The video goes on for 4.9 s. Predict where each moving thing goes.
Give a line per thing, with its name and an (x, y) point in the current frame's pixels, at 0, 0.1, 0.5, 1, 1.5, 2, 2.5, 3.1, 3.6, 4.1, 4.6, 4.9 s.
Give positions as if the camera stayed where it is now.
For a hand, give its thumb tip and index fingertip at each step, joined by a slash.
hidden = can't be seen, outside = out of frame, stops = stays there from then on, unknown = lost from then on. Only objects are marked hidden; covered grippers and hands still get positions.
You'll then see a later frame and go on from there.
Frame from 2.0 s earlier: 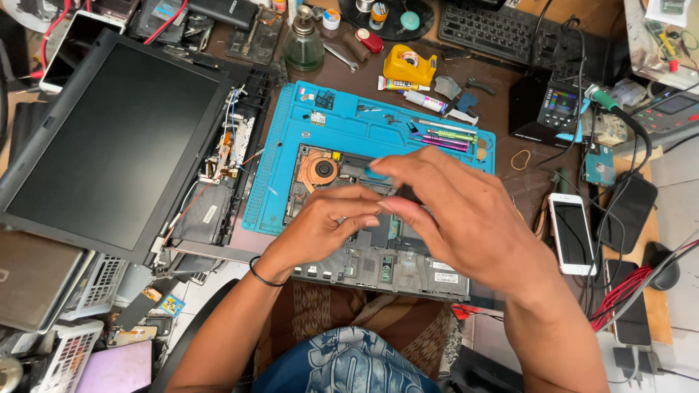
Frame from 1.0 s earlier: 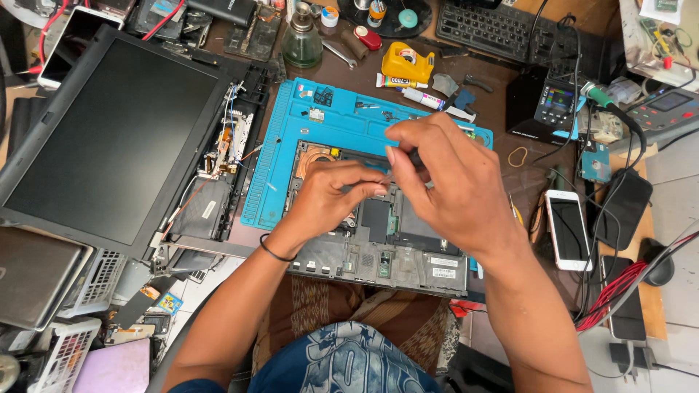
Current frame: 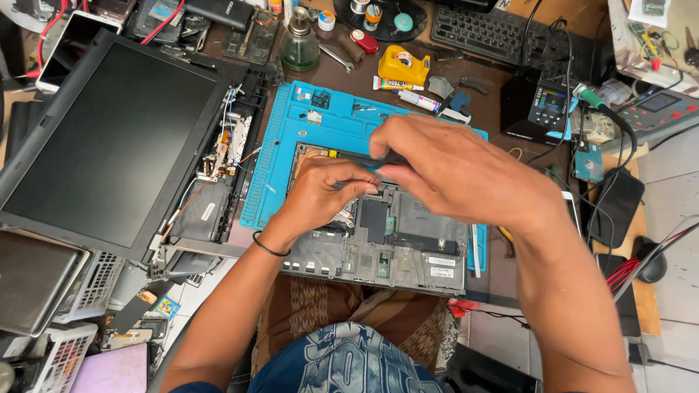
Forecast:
screwdriver with black and red handle: (391, 162) (391, 162) (390, 151) (400, 145) (397, 143) (384, 159) (356, 166) (355, 170) (358, 169) (360, 180) (348, 194) (355, 202)
left hand: (377, 186)/(378, 185) (379, 186)/(369, 184) (373, 181)/(387, 169) (378, 182)/(383, 172) (380, 187)/(375, 175) (373, 196)/(357, 191) (350, 210)/(333, 211) (348, 211)/(333, 212) (348, 211)/(334, 211) (342, 216)/(345, 215) (345, 217)/(333, 217) (340, 216)/(354, 211)
right hand: (380, 172)/(384, 154) (379, 177)/(376, 146) (395, 152)/(369, 132) (387, 149)/(368, 122) (378, 148)/(381, 122) (361, 146)/(358, 124) (340, 162)/(332, 144) (336, 168)/(329, 152) (338, 168)/(334, 153) (331, 181)/(358, 178) (312, 221)/(347, 176) (354, 212)/(340, 195)

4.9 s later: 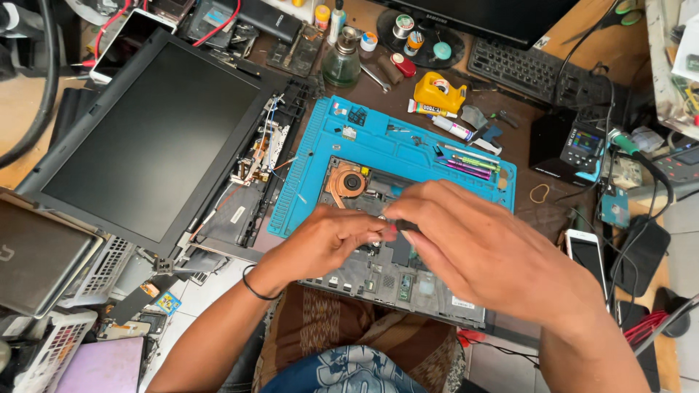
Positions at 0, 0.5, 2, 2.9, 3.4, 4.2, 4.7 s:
screwdriver with black and red handle: (402, 226) (402, 221) (399, 193) (434, 237) (567, 287) (524, 275) (527, 286)
left hand: (379, 236)/(392, 232) (387, 234)/(368, 230) (380, 224)/(386, 224) (395, 242)/(387, 238) (349, 208)/(360, 206) (346, 211)/(348, 211) (359, 217)/(354, 218)
right hand: (410, 238)/(397, 219) (382, 235)/(417, 196) (399, 204)/(404, 167) (408, 233)/(429, 211) (558, 294)/(564, 299) (515, 293)/(515, 278) (379, 253)/(390, 211)

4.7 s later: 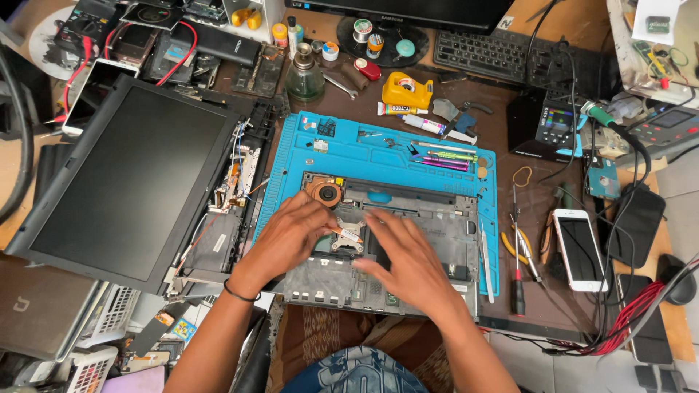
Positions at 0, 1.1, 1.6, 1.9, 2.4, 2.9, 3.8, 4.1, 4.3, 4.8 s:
left hand: (334, 231)/(329, 232) (292, 215)/(294, 208) (295, 220)/(297, 211) (303, 228)/(303, 219) (302, 224)/(299, 221) (305, 219)/(301, 218) (297, 221)/(299, 221) (295, 221)/(299, 220) (297, 221)/(300, 221) (295, 237)/(291, 230)
right hand: (358, 263)/(366, 219) (342, 250)/(341, 225) (333, 247)/(325, 220) (336, 244)/(331, 213) (343, 242)/(339, 225) (343, 243)/(342, 229) (344, 244)/(342, 230) (344, 244)/(342, 229) (343, 244)/(342, 229) (340, 254)/(340, 235)

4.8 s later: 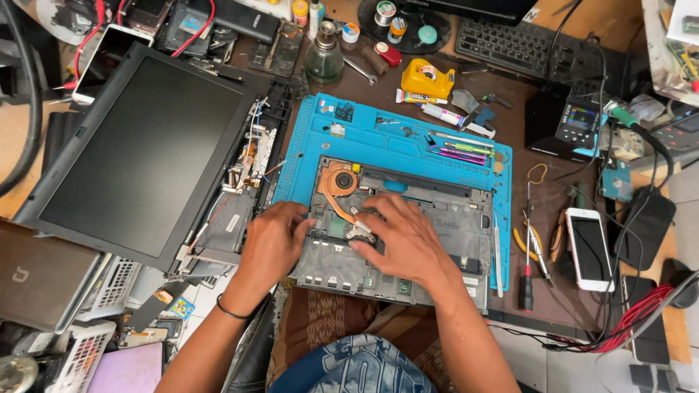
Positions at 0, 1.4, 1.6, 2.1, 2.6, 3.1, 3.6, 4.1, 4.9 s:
copper heatsink with cooling fan: (337, 191) (327, 175) (326, 172) (335, 190) (337, 194) (343, 189) (346, 188) (347, 188) (325, 174)
left hand: (311, 222)/(307, 214) (312, 222)/(306, 222) (312, 223)/(306, 222) (311, 223)/(305, 219) (309, 224)/(302, 218) (341, 217)/(346, 212) (340, 207)/(350, 206) (341, 213)/(344, 216) (304, 172)/(305, 167)
right hand: (358, 241)/(358, 222) (319, 198)/(326, 205) (321, 193)/(326, 200) (351, 204)/(350, 192) (372, 232)/(375, 225) (397, 239)/(394, 227) (427, 254)/(421, 247) (422, 251)/(417, 242) (388, 259)/(390, 227)

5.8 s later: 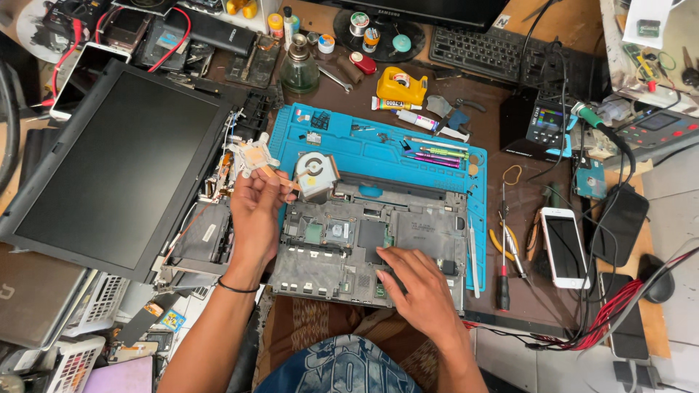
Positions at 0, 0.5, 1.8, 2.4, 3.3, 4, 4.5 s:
copper heatsink with cooling fan: (295, 174) (273, 106) (259, 193) (266, 190) (256, 199) stops
left hand: (275, 176)/(273, 173) (254, 92)/(259, 85) (250, 171)/(262, 165) (242, 185)/(254, 174) (284, 255)/(277, 233) (290, 298)/(277, 278) (287, 299)/(279, 278)
right hand: (380, 274)/(378, 250) (385, 276)/(382, 255) (448, 274)/(447, 258) (471, 263)/(474, 250) (464, 256)/(474, 251) (459, 319)/(474, 305) (457, 323)/(470, 301)

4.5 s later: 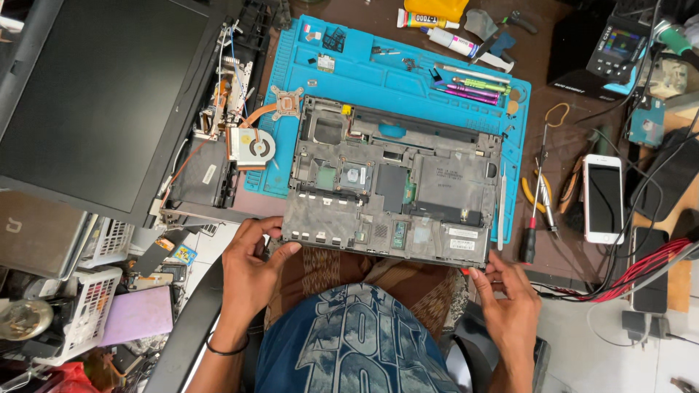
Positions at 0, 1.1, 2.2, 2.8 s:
right hand: (474, 273)/(490, 251) (430, 260)/(432, 242) (303, 237)/(285, 227) (469, 272)/(471, 258)

